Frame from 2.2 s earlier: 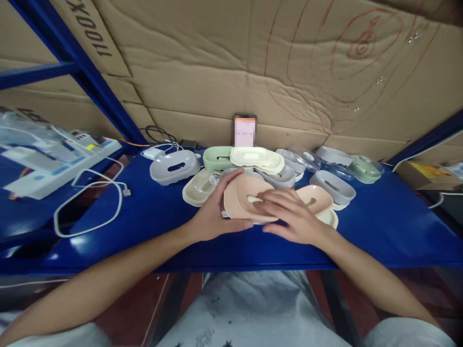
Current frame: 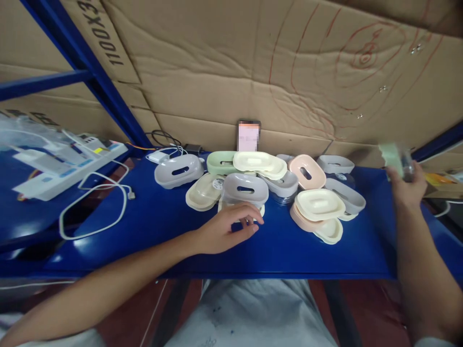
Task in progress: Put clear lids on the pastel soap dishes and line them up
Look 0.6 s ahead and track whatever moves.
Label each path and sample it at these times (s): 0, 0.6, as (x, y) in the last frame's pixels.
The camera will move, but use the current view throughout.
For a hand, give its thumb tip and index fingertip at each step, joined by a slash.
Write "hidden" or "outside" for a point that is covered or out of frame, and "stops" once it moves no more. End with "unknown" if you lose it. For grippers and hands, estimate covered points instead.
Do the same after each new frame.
green slotted soap dish: (326, 187) (259, 199)
clear lid with sticker: (330, 176) (261, 181)
left hand: (259, 228)/(265, 224) (259, 224)/(245, 171)

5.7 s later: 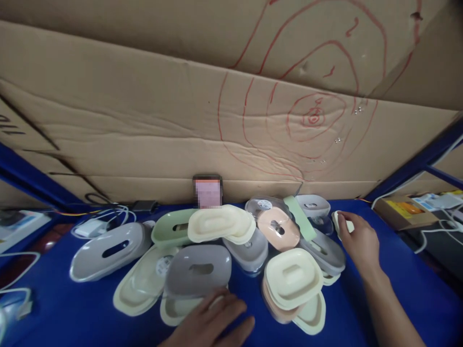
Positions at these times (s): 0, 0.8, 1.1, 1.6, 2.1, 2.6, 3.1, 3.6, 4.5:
cream soap dish tray: (342, 224) (351, 233) stops
cream soap dish tray: (182, 309) (182, 309) (219, 326) (227, 319) (213, 322) outside outside outside outside
left hand: (233, 335)/(254, 330) (192, 336)/(207, 315) outside/(231, 345) outside/(248, 346) (208, 344)/(217, 313) outside/(194, 346) outside/(207, 335) outside/(206, 330) outside/(206, 332)
right hand: (339, 218)/(337, 215) outside outside outside outside outside outside/(208, 330) (236, 346)/(208, 328) outside/(210, 327)

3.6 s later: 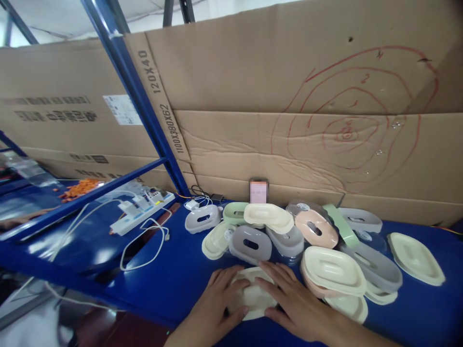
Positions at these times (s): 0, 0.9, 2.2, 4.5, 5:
left hand: (244, 308)/(252, 282) (244, 306)/(252, 285) (244, 307)/(252, 285) (241, 319)/(250, 285) (247, 313)/(249, 280)

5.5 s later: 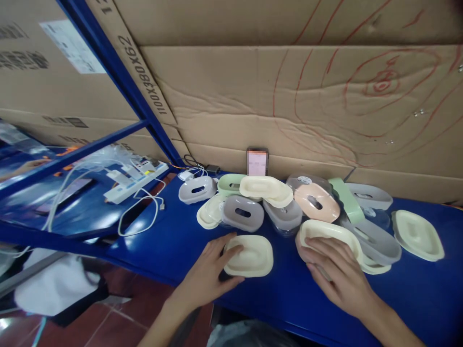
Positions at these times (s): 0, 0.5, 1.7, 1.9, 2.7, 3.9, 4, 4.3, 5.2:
cream soap dish tray: (248, 255) (248, 262) (260, 271) stops
gray slotted soap dish: (242, 213) (242, 213) (242, 213) (242, 213) (242, 213) (242, 213) (242, 213) (247, 222) (267, 263)
clear lid with sticker: (216, 208) (216, 208) (215, 223) (209, 225) (262, 266) hidden hidden (455, 344) (455, 344)
left hand: (239, 276)/(244, 250) (238, 279)/(245, 256) (218, 228)/(215, 214) (213, 226)/(208, 219) (270, 296)/(275, 284) (246, 277)/(259, 266) (236, 264)/(250, 253) (236, 238)/(240, 231) (250, 283)/(255, 258)
right hand: (312, 263)/(302, 252) (340, 270)/(332, 246) (284, 310)/(274, 281) (284, 309)/(275, 279) (287, 305)/(282, 271) unknown

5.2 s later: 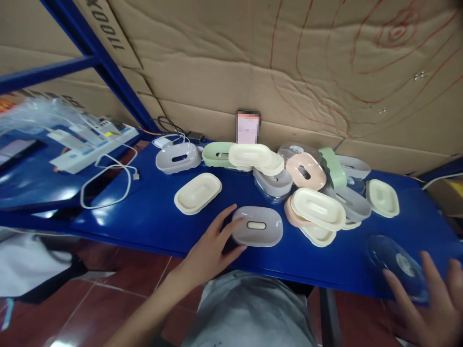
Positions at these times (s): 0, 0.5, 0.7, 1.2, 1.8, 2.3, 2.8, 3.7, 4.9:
gray slotted soap dish: (257, 227) (266, 240) (264, 241) (264, 241) (264, 239) (262, 236) (262, 234) (264, 226) (241, 209)
clear lid with sticker: (397, 267) (303, 246) (265, 238) (265, 238) (264, 236) (263, 233) (263, 232) (264, 223) (241, 205)
left hand: (240, 245)/(246, 222) (245, 257)/(247, 222) (246, 259)/(246, 220) (247, 258)/(250, 224) (245, 253)/(249, 220) (246, 252)/(248, 219) (246, 252)/(248, 219) (193, 216)/(193, 212) (185, 213)/(189, 206)

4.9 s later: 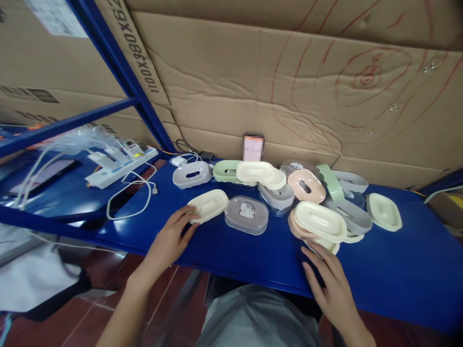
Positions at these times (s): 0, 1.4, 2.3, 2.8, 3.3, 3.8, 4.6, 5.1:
left hand: (198, 223)/(200, 217) (236, 240)/(243, 222) (234, 241)/(245, 221) (233, 240)/(245, 220) (233, 241)/(245, 220) (234, 241)/(245, 222) (234, 240)/(245, 221) (231, 236)/(238, 218)
right hand: (308, 268)/(303, 250) (272, 160)/(265, 144) (271, 164)/(258, 160) (269, 165)/(258, 165) (262, 163)/(257, 163) unknown

